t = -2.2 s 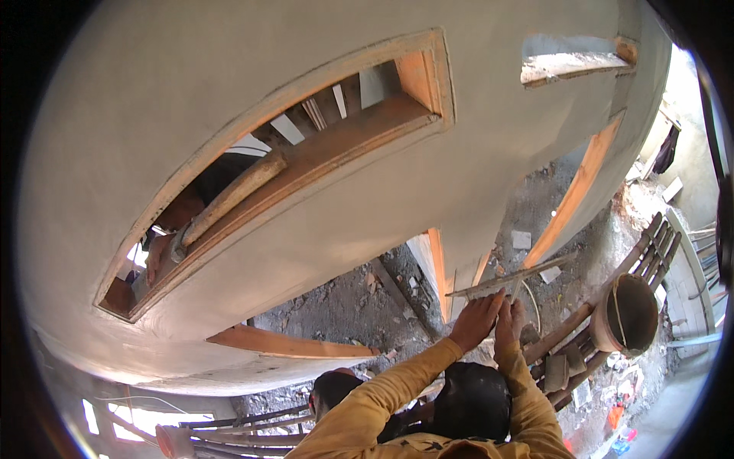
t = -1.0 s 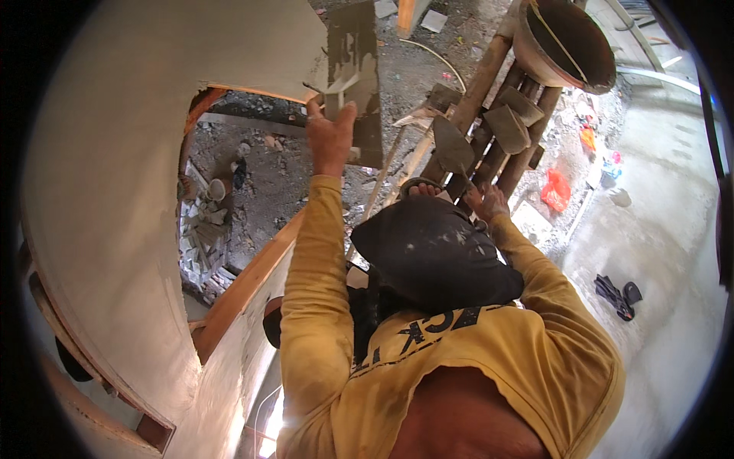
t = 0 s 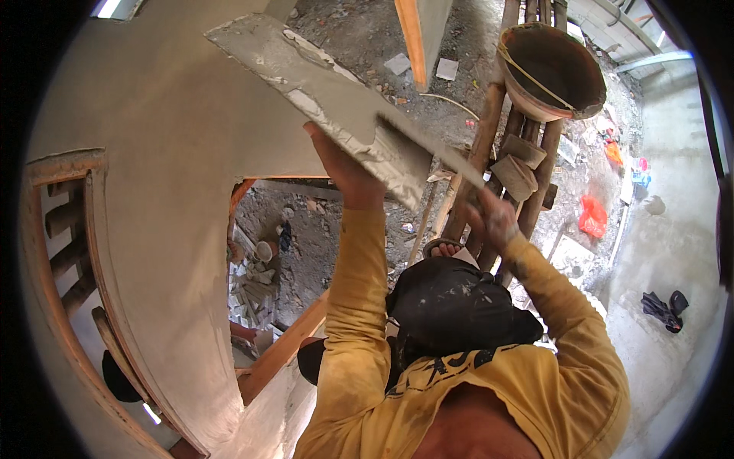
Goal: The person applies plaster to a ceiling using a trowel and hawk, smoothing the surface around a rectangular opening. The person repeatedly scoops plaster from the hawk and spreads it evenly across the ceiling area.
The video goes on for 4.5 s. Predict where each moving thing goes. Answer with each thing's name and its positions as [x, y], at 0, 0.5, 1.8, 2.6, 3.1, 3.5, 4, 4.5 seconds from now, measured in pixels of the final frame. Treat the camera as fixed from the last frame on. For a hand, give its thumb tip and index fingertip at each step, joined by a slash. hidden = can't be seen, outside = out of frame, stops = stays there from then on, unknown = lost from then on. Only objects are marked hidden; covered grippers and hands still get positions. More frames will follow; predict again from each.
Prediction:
rectangular plastering float with white handle: [321, 103] [373, 118] [527, 89] [469, 73] [368, 84] [366, 89] [371, 97] [374, 113]
pointed trowel with wooden handle: [442, 155] [440, 149] [598, 114] [608, 174] [462, 124] [465, 132] [465, 178] [467, 163]
left hand: [308, 133]/[334, 99] [350, 143]/[378, 130] [498, 81]/[499, 97] [452, 77]/[445, 78] [392, 103]/[355, 97] [387, 108]/[354, 103] [389, 114]/[362, 111] [389, 122]/[363, 120]
right hand: [461, 208]/[477, 203] [474, 178]/[477, 156] [611, 138]/[604, 152] [606, 211]/[599, 214] [500, 175]/[511, 168] [501, 183]/[514, 176] [500, 210]/[512, 200] [496, 214]/[510, 205]

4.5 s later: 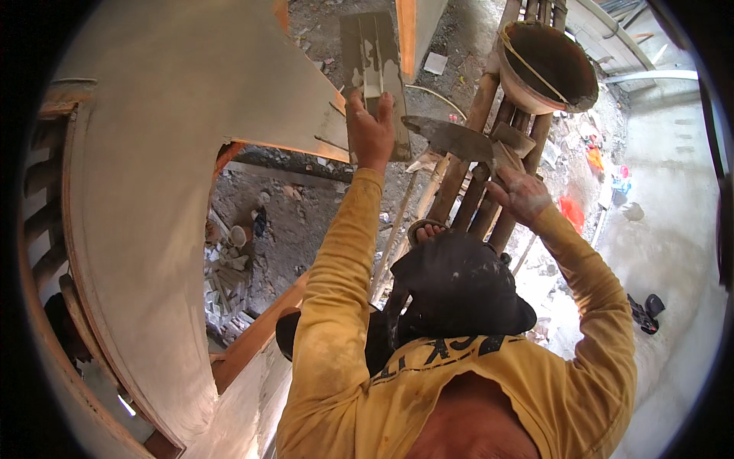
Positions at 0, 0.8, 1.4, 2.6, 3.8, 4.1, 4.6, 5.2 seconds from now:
rectangular plastering float with white handle: [374, 84] [393, 132] [391, 139] [385, 191] [393, 193] [378, 165] [322, 157] [288, 149]
pointed trowel with wooden handle: [461, 142] [480, 81] [417, 137] [414, 142] [422, 74] [609, 71] [567, 78] [570, 115]
left hand: [389, 94]/[362, 91] [405, 148]/[374, 133] [404, 155]/[376, 141] [390, 185]/[389, 179] [391, 190]/[391, 180] [356, 188]/[333, 175] [314, 200]/[282, 185] [307, 198]/[272, 191]
right hand: [488, 194]/[500, 187] [494, 138]/[498, 113] [450, 177]/[453, 153] [471, 155]/[465, 131] [477, 109]/[474, 90] [620, 105]/[621, 102] [580, 87]/[583, 82] [356, 202]/[353, 193]

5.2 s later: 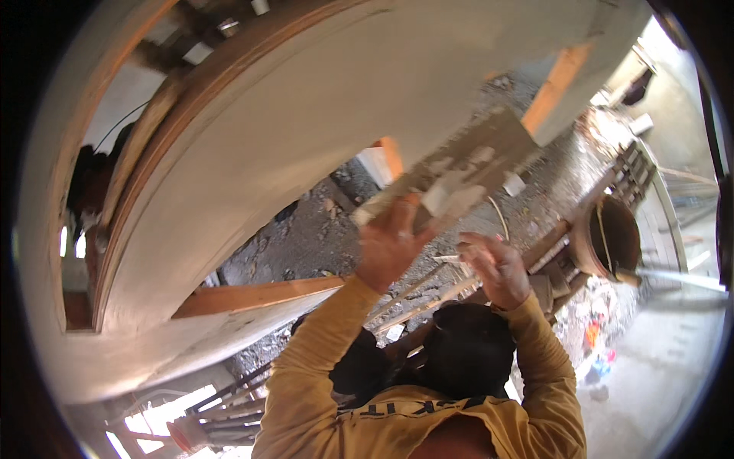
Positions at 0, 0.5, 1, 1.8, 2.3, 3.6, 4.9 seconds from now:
rectangular plastering float with white handle: [453, 181] [521, 195] [486, 299] [475, 212] [388, 200] [112, 322] [118, 315]
left hand: [436, 224]/[417, 199] [432, 254]/[418, 214] [361, 244]/[353, 223] [368, 244]/[354, 229] [277, 262]/[274, 253] [230, 361]/[226, 345] [236, 361]/[229, 340]
right hand: [470, 252]/[464, 244] [502, 230]/[497, 218] [477, 305]/[483, 304] [487, 256]/[488, 243] [443, 239]/[437, 208] [97, 320]/[87, 304] [102, 310]/[90, 301]

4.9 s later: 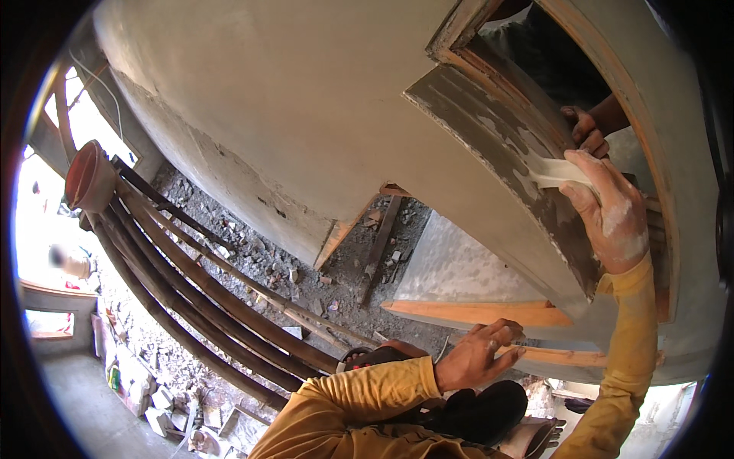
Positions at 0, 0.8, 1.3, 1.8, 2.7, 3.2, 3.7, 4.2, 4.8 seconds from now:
rectangular plastering float with white handle: [516, 174] [577, 249] [561, 231] [503, 168] [533, 181] [508, 160] [541, 183] [504, 161] [503, 156]
right hand: [566, 186]/[573, 154] [611, 281]/[623, 252] [603, 273]/[618, 240] [560, 185]/[566, 152] [587, 200]/[594, 166] [565, 177]/[572, 143] [593, 204]/[599, 172] [566, 174]/[571, 143] [560, 174]/[568, 140]

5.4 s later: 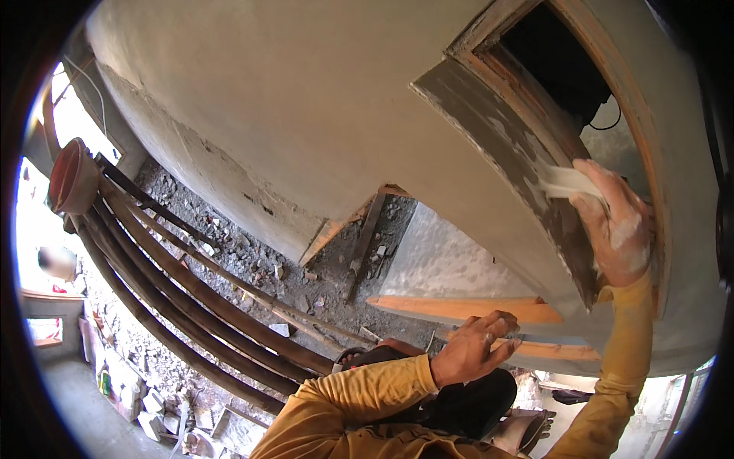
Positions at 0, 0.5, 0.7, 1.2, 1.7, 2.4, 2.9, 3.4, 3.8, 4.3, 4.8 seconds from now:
rectangular plastering float with white handle: [518, 178] [555, 220] [579, 256] [578, 257] [565, 237] [591, 281] [605, 325] [596, 306] [586, 362] [592, 352] [604, 334]
left hand: [512, 345]/[512, 330] [509, 346]/[510, 325] [507, 346]/[510, 326] [510, 351]/[511, 333] [511, 351]/[514, 332] [516, 344]/[517, 333] [517, 342]/[520, 330] [515, 347]/[519, 333] [548, 395]/[569, 386] [577, 354]/[593, 347] [603, 334]/[617, 324]
right hand: [574, 195]/[582, 165] [593, 248]/[606, 218] [604, 282]/[616, 257] [603, 288]/[618, 261] [595, 263]/[608, 235] [611, 303]/[622, 280] [624, 346]/[636, 325] [611, 329]/[628, 309] [575, 378]/[572, 370] [587, 373]/[585, 361] [615, 340]/[613, 331]

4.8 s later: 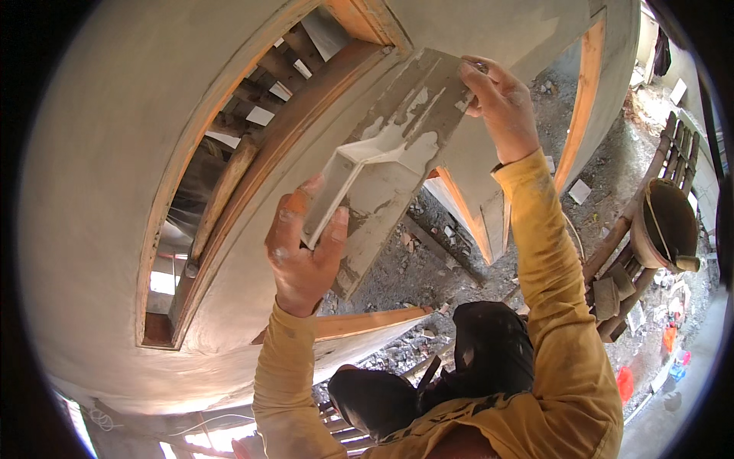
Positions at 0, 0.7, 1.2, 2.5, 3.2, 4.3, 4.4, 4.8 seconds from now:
rectangular plastering float with white handle: [384, 161] [377, 161] [371, 159] [320, 218] [338, 189] [295, 243] [297, 237] [291, 239]
left hand: [339, 212]/[316, 178] [334, 200]/[312, 169] [327, 192]/[302, 162] [267, 256]/[245, 230] [289, 219]/[267, 192] [259, 279]/[235, 258] [261, 271]/[237, 249] [256, 273]/[234, 253]
right hand: [466, 66]/[458, 63] [454, 68]/[449, 66] [447, 61]/[442, 61] [396, 114]/[396, 120] [422, 84]/[422, 84] [365, 141]/[371, 137] [368, 132]/[375, 130] [360, 138]/[366, 135]

